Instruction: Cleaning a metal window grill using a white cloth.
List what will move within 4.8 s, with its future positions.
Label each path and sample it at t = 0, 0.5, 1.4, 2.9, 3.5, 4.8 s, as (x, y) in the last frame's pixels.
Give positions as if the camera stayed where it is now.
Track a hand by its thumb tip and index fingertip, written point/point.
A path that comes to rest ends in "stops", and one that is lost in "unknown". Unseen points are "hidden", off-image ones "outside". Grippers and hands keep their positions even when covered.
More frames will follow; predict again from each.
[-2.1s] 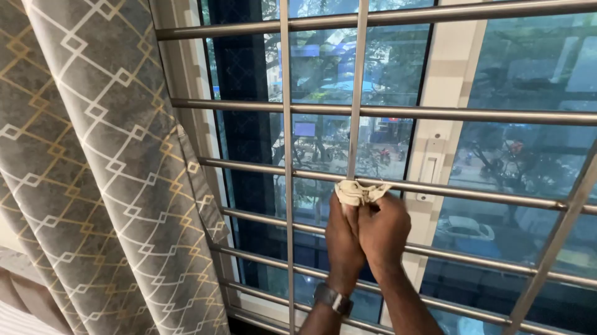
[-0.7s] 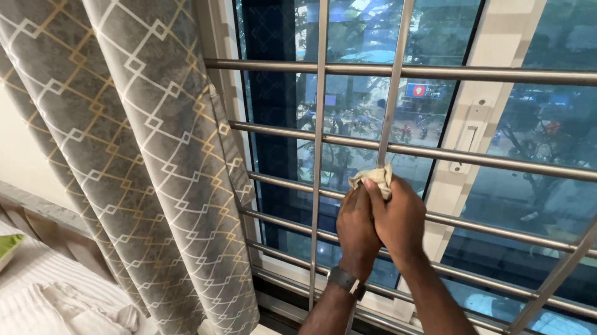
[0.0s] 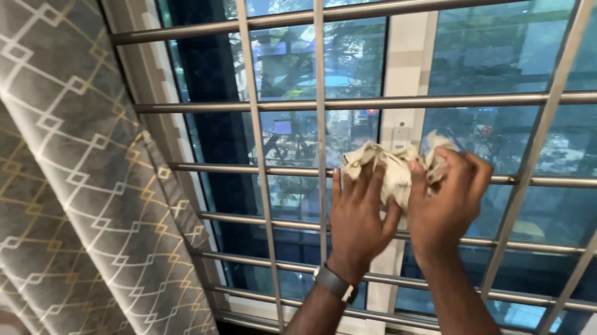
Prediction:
white cloth: (396, 169) (408, 173) (431, 180) (414, 174) (437, 175) (504, 232)
left hand: (393, 198)/(381, 163) (392, 179)/(378, 162) (417, 184)/(405, 164) (394, 184)/(380, 162) (429, 220)/(421, 200) (522, 285)/(467, 203)
right hand: (414, 165)/(439, 151) (399, 174)/(422, 152) (448, 171)/(450, 162) (406, 180)/(408, 164) (472, 190)/(461, 167) (519, 230)/(543, 226)

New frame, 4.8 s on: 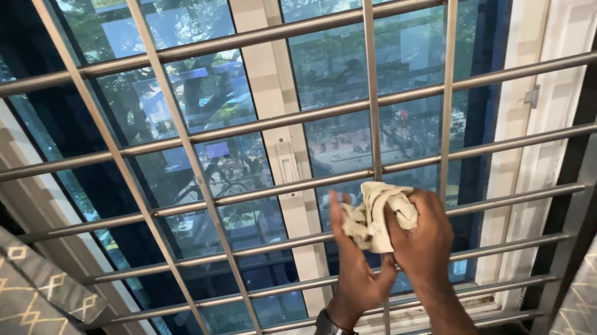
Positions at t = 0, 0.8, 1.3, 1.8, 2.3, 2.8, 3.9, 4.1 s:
white cloth: (378, 216) (379, 216) (387, 194) (371, 204) (363, 213) (370, 218) (232, 267) (230, 259)
left hand: (389, 261)/(336, 201) (373, 204)/(347, 194) (361, 203)/(381, 190) (343, 204)/(370, 198) (304, 247)/(274, 251) (302, 244)/(275, 246) (214, 248)/(210, 240) (248, 268)/(216, 240)
right hand: (388, 211)/(402, 203) (390, 211)/(399, 211) (402, 208)/(391, 190) (370, 209)/(376, 193) (370, 203)/(379, 205) (377, 213)/(390, 199) (331, 239)/(334, 232) (333, 239)/(331, 231)

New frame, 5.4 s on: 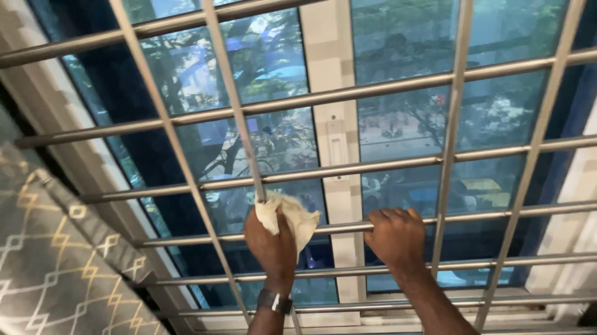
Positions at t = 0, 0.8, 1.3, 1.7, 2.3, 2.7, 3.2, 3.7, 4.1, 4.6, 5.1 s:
white cloth: (289, 221) (366, 216) (452, 152) (450, 136) (441, 132) (438, 136) (444, 137) (373, 167) (284, 171) (272, 208) (283, 151)
left hand: (282, 213)/(266, 202) (331, 266)/(356, 207) (372, 189)/(358, 156) (377, 176)/(342, 171) (378, 179)/(346, 171) (378, 175)/(344, 169) (378, 178)/(348, 165) (337, 187)/(339, 173) (242, 155)/(233, 159) (244, 172)/(239, 174) (266, 134)/(248, 136)
right hand: (373, 223)/(374, 218) (368, 288)/(367, 210) (474, 158)/(468, 120) (451, 122)/(489, 102) (444, 141)/(470, 107) (441, 146)/(468, 110) (457, 149)/(475, 117) (364, 194)/(382, 152) (319, 188)/(319, 167) (317, 196)/(321, 173) (364, 177)/(365, 166)

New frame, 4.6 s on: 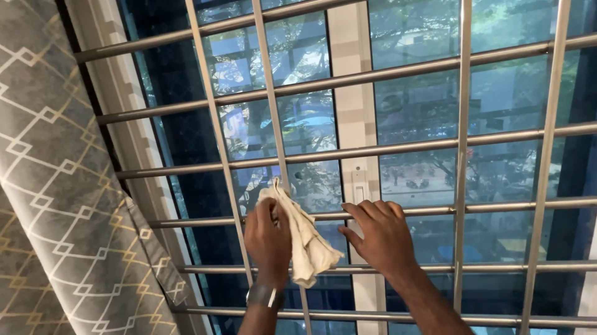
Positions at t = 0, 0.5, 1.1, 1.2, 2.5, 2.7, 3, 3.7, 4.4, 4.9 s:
white cloth: (300, 234) (313, 187) (309, 195) (310, 193) (385, 247) (450, 247) (453, 243) (446, 245) (443, 246) (429, 272)
left hand: (280, 202)/(275, 203) (300, 172)/(285, 173) (301, 179)/(285, 177) (300, 180)/(284, 177) outside/(366, 331) (398, 308)/(380, 303) (411, 269)/(390, 264) (415, 264)/(387, 263) (411, 266)/(389, 262) (405, 295)/(376, 252)
right hand: (340, 228)/(344, 208) (384, 217)/(385, 206) (384, 217)/(385, 212) (384, 217)/(385, 212) (387, 279)/(413, 246) (441, 240)/(476, 220) (468, 227)/(493, 225) (453, 248)/(475, 229) (453, 248)/(471, 232) (412, 285)/(424, 263)

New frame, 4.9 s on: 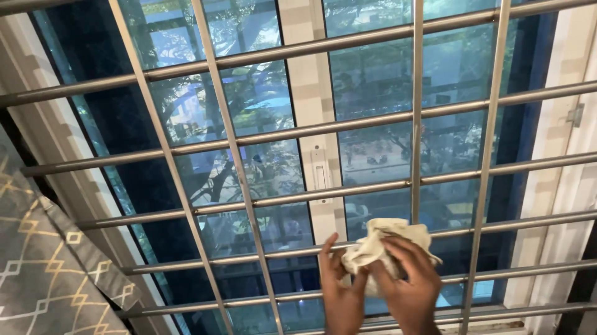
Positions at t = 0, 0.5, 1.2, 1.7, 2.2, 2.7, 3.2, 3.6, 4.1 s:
white cloth: (387, 249) (278, 245) (274, 246) (264, 232) (269, 240) (266, 241) (305, 309) (388, 277) (412, 259)
left hand: (366, 274)/(337, 236) (245, 236)/(232, 232) (292, 267)/(261, 245) (268, 239)/(249, 224) (269, 253)/(259, 237) (263, 259)/(257, 243) (331, 323)/(316, 306) (357, 294)/(345, 265) (376, 286)/(344, 291)
right hand: (372, 264)/(382, 242) (331, 257)/(323, 235) (355, 253)/(363, 250) (351, 249)/(355, 245) (356, 247)/(360, 246) (356, 241)/(355, 233) (304, 306)/(307, 277) (409, 301)/(401, 277) (423, 274)/(432, 274)

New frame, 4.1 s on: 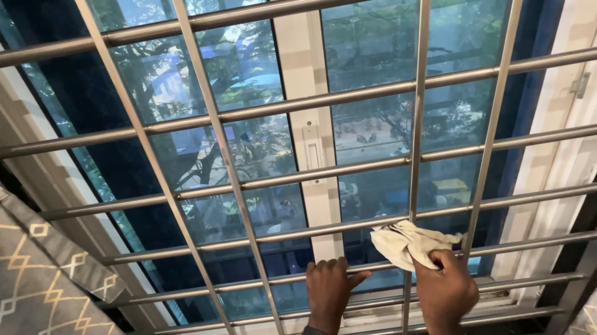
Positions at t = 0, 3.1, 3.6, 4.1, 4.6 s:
white cloth: (410, 245) hidden (300, 326) (254, 304) (256, 257)

